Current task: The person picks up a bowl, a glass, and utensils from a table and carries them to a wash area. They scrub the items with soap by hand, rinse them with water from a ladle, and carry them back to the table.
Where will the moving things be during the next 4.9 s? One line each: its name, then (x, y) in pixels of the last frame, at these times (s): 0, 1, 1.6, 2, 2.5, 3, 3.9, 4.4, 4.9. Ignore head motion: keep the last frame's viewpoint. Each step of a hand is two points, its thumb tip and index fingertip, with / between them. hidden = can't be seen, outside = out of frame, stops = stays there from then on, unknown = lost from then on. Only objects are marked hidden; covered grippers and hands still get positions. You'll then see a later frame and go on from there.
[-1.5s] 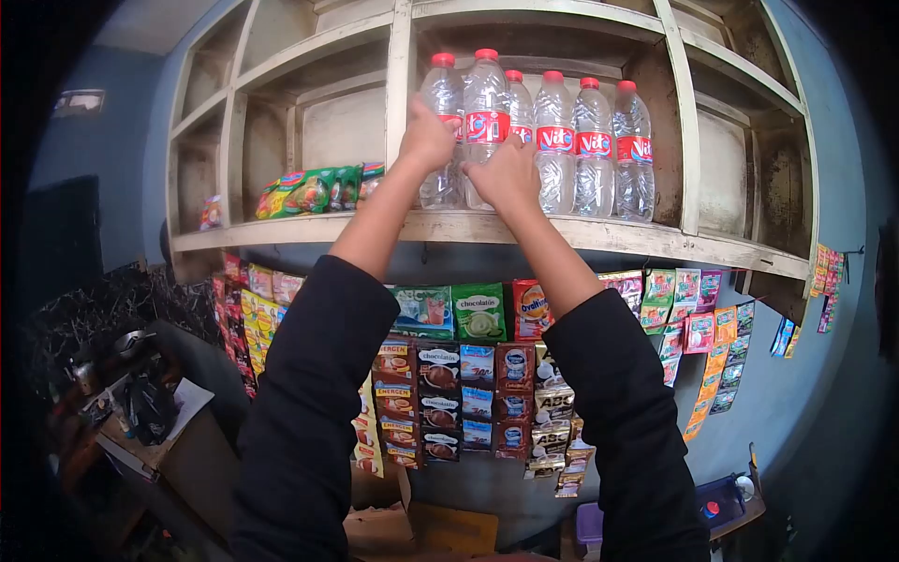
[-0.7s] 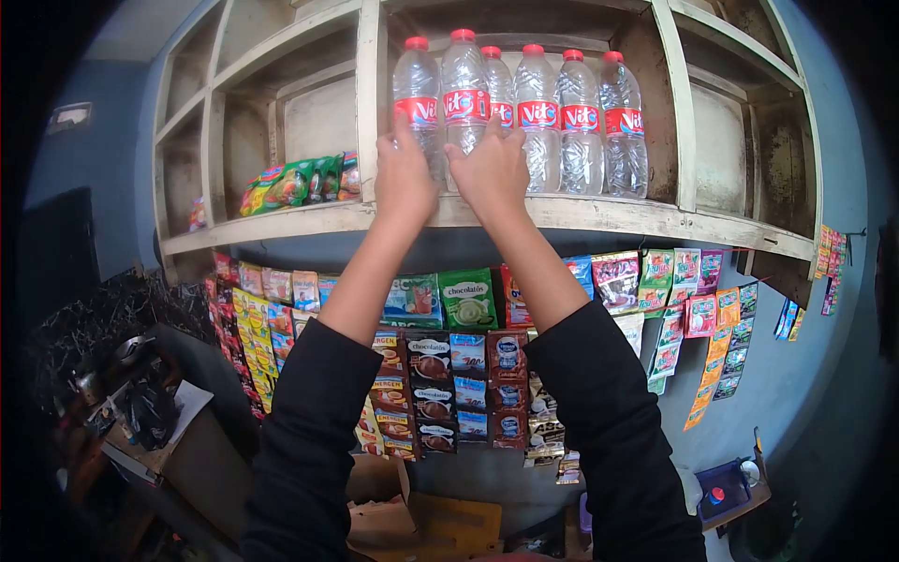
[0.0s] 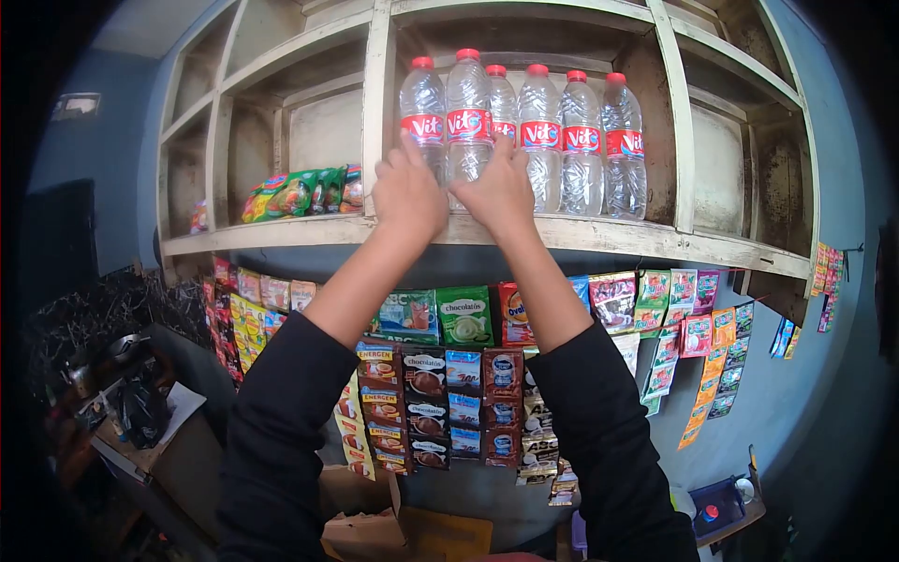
clear glass mug: hidden hidden hidden hidden hidden hidden hidden (700, 525) (733, 502)
left hand: (423, 188)/(396, 139) (421, 192)/(400, 166) (527, 532)/(522, 503) (659, 559)/(663, 537) (736, 544)/(739, 528) (708, 536)/(699, 527) (703, 525)/(689, 524) (707, 524)/(696, 522) (707, 527)/(697, 522)
right hand: (458, 188)/(504, 142) (458, 194)/(502, 159) (564, 532)/(595, 505) outside/(700, 549) (747, 561)/(761, 541) (773, 514)/(777, 504) (744, 498)/(747, 498) (746, 500)/(744, 500) (756, 502)/(753, 501)

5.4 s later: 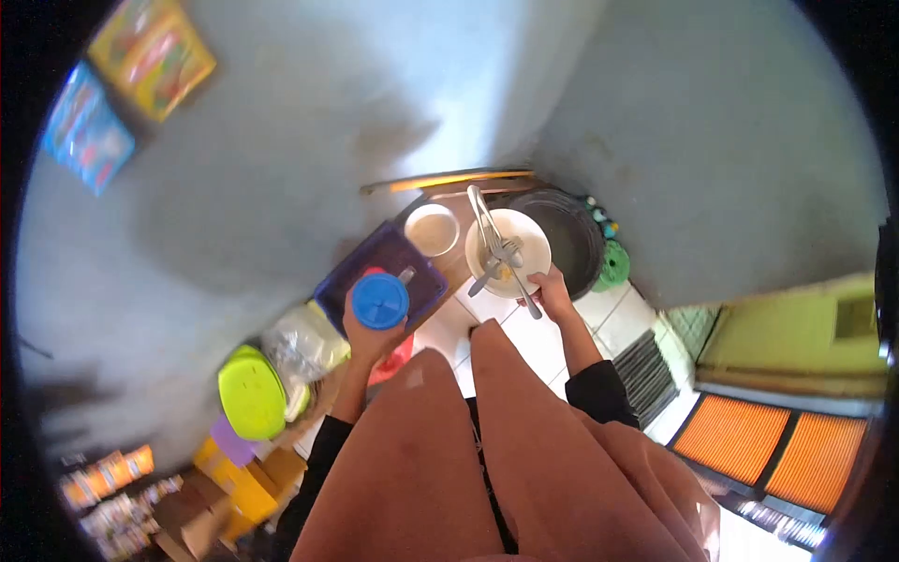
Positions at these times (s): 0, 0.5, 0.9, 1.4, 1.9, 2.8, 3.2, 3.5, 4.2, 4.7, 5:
clear glass mug: (385, 303) (596, 319) (722, 364) hidden hidden (740, 238) (707, 247) (706, 249) (695, 260) (709, 255) (718, 261)
blue round lid: (379, 301) (608, 318) (734, 364) (783, 339) (798, 323) (743, 237) (709, 245) (708, 247) (700, 256) (709, 260) (709, 260)
white bowl: (507, 253) (718, 356) (778, 409) (816, 379) (831, 346) (770, 250) (735, 253) (731, 254) (743, 259) stops
metal fork: (521, 282) (679, 367) (740, 416) (785, 390) (805, 358) (746, 264) (714, 263) (708, 261) (712, 262) (712, 262) hidden
bunch of metal spoons and fork: (492, 237) (700, 328) (767, 389) (805, 372) (821, 341) (757, 249) (724, 252) (720, 253) (729, 256) stops
clear plastic soap tub: hidden hidden hidden hidden hidden hidden (717, 290) (717, 290) (727, 281) (730, 285) (743, 277)
left hand: (402, 316)/(367, 283) (597, 344)/(597, 306) (719, 383)/(726, 353) (773, 353)/(777, 332) (791, 335)/(794, 316) (742, 245)/(739, 233) (708, 252)/(707, 241) (708, 255)/(705, 247) (701, 257)/(694, 259) (715, 255)/(706, 257) (723, 260)/(716, 263)
right hand: (531, 277)/(528, 264) (681, 375)/(685, 360) (737, 422)/(739, 414) (779, 399)/(779, 398) (802, 364)/(801, 364) (746, 267)/(744, 268) (713, 265)/(713, 264) (707, 265)/(707, 266) (710, 286)/(710, 285) stops

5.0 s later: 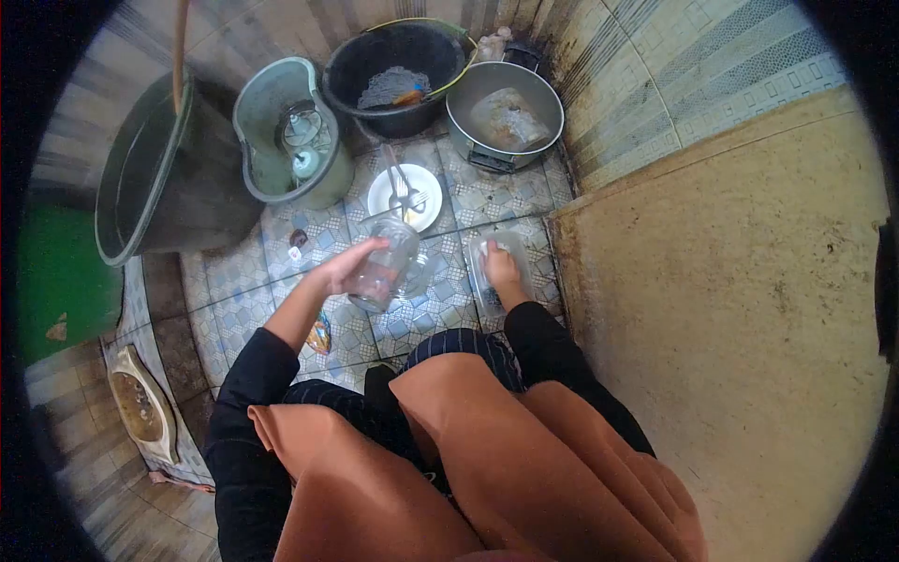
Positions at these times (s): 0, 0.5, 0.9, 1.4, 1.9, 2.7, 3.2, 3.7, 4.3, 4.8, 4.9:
clear glass mug: (382, 264) (409, 247) (423, 234) (421, 235) (403, 218) (395, 234) (392, 227) (387, 219) (360, 204) (370, 204) (363, 220)
pink sponge: (494, 250) (509, 239) (430, 234) (419, 231) (375, 207) (368, 223) (358, 227) (396, 145) (346, 181) (364, 132) (337, 146)
left hand: (386, 243)/(391, 256) (418, 270)/(397, 227) (418, 260)/(427, 208) (400, 265)/(432, 207) (392, 212)/(375, 163) (372, 239)/(379, 193) (364, 250)/(369, 188) (369, 191)/(406, 194) (343, 205)/(368, 184) (336, 172)/(377, 177) (334, 182)/(378, 185)
right hand: (480, 258)/(489, 249) (513, 244)/(514, 228) (416, 256)/(402, 233) (403, 201)/(386, 199) (390, 205)/(363, 195) (380, 233)/(362, 211) (431, 247)/(379, 208) (397, 153)/(408, 144) (336, 215)/(333, 195) (342, 140)/(367, 145) (324, 164)/(338, 145)

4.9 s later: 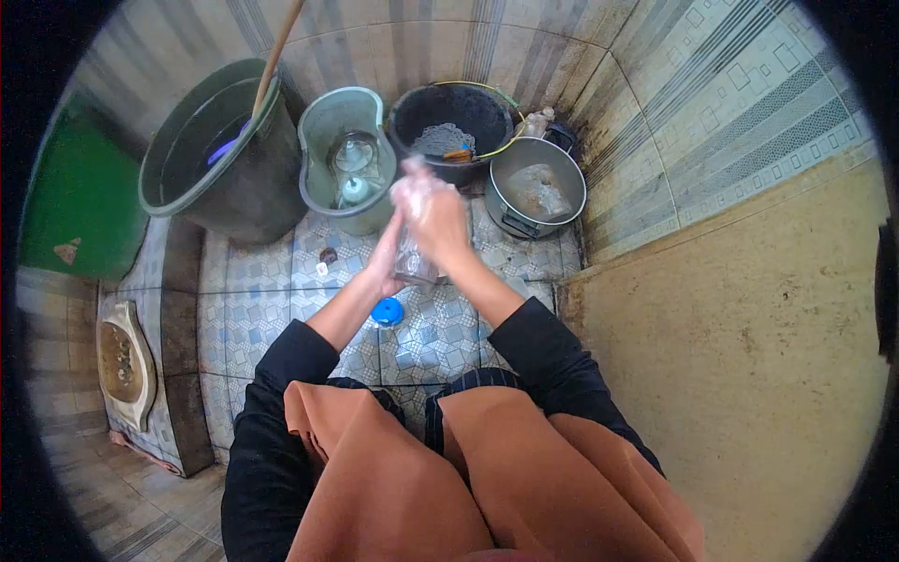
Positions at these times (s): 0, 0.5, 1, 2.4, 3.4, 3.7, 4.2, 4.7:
clear glass mug: (413, 249) (417, 225) (390, 226) (430, 293) (363, 273) stops
blue round lid: (388, 312) (388, 312) (388, 312) hidden (385, 306) (397, 298) (426, 269) (434, 288)
pink sponge: (414, 180) (456, 190) (409, 232) hidden (433, 274) (441, 274) (437, 248) (443, 280)
left hand: (401, 209)/(433, 222) (394, 214)/(428, 213) (371, 204)/(410, 206) (419, 305)/(436, 270) (391, 308)/(371, 305) (398, 302)/(395, 300) (422, 240)/(438, 245) (430, 271)/(413, 267)
right hand: (402, 191)/(414, 179) (431, 198)/(450, 189) (395, 242)/(404, 225) (402, 272)/(391, 270) (431, 274)/(429, 262) (441, 278)/(445, 266) (431, 234)/(437, 245) (443, 259)/(429, 263)

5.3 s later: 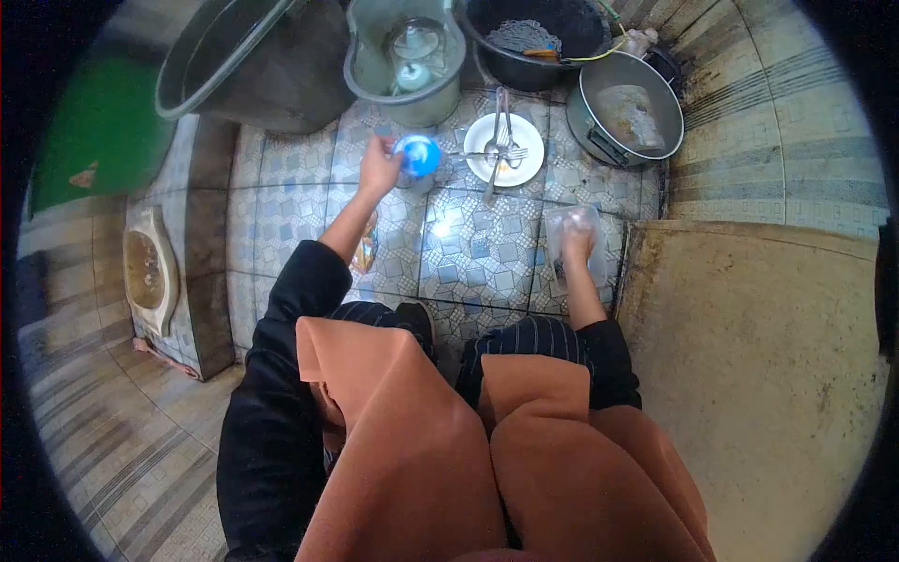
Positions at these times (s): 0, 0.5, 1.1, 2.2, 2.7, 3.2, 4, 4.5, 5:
pink sponge: (577, 223) (557, 228) stops
colorful soap packet: (364, 250) (387, 243) (531, 257) (382, 253) stops
purple water ladle: hidden hidden hidden (242, 11) (286, 14) (298, 18) (202, 32) outside (562, 189)
left hand: (399, 151)/(388, 145) (398, 232)/(385, 227) (549, 240)/(540, 241) (268, 125)/(274, 120) (259, 23)/(260, 19) (274, 45)/(271, 41) (203, 58)/(191, 63) (163, 14)/(165, 32) (519, 236)/(508, 220)
right hand: (569, 215)/(580, 225) (544, 226)/(558, 210) (551, 233)/(556, 221) (558, 221)/(560, 217) (264, 34)/(254, 30) (420, 80)/(408, 67) (548, 173)/(551, 168) (572, 211)/(571, 209) (555, 216)/(551, 208)

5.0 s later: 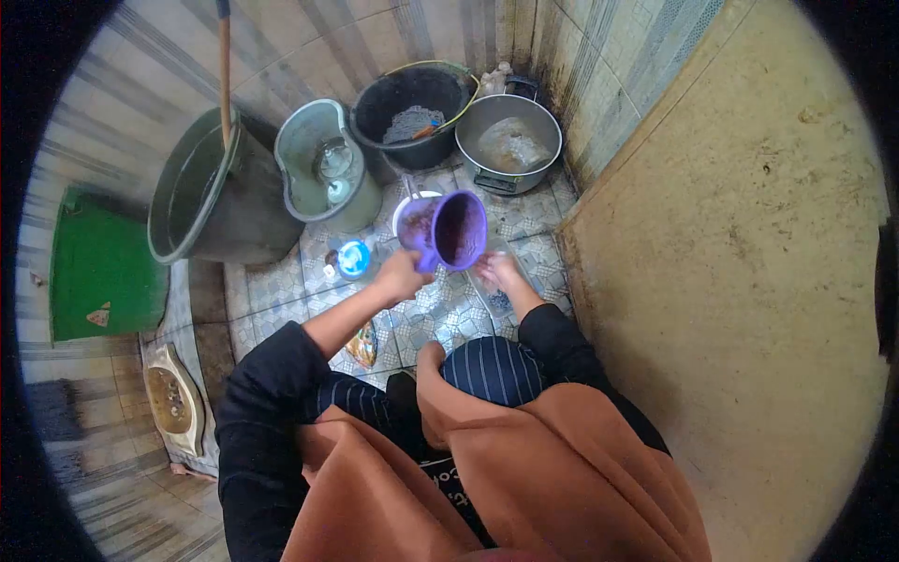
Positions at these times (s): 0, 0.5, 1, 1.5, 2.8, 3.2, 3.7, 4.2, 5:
metal fork: (422, 244) (422, 244) (422, 244) (422, 244) (426, 236) (418, 248) (444, 268) (447, 252) (458, 250)
pink sponge: (486, 270) (490, 265) (492, 268) (486, 267) (502, 267) (505, 257) (457, 241) (456, 264) (459, 259)
purple water ladle: (447, 230) (446, 230) (277, 185) (180, 183) (201, 205) stops
left hand: (434, 280)/(425, 272) (432, 278)/(421, 266) (259, 252)/(258, 252) (191, 202)/(188, 211) (427, 248)/(421, 243) (408, 260)/(413, 256) (437, 279)/(439, 274) (433, 272)/(440, 275) (443, 279)/(443, 297)
right hand: (484, 258)/(478, 253) (477, 258)/(473, 259) (483, 270)/(490, 273) (478, 277)/(482, 265) (492, 269)/(502, 257) (500, 249)/(512, 238) (459, 231)/(466, 225) (456, 232)/(443, 236) (456, 226)/(457, 238)

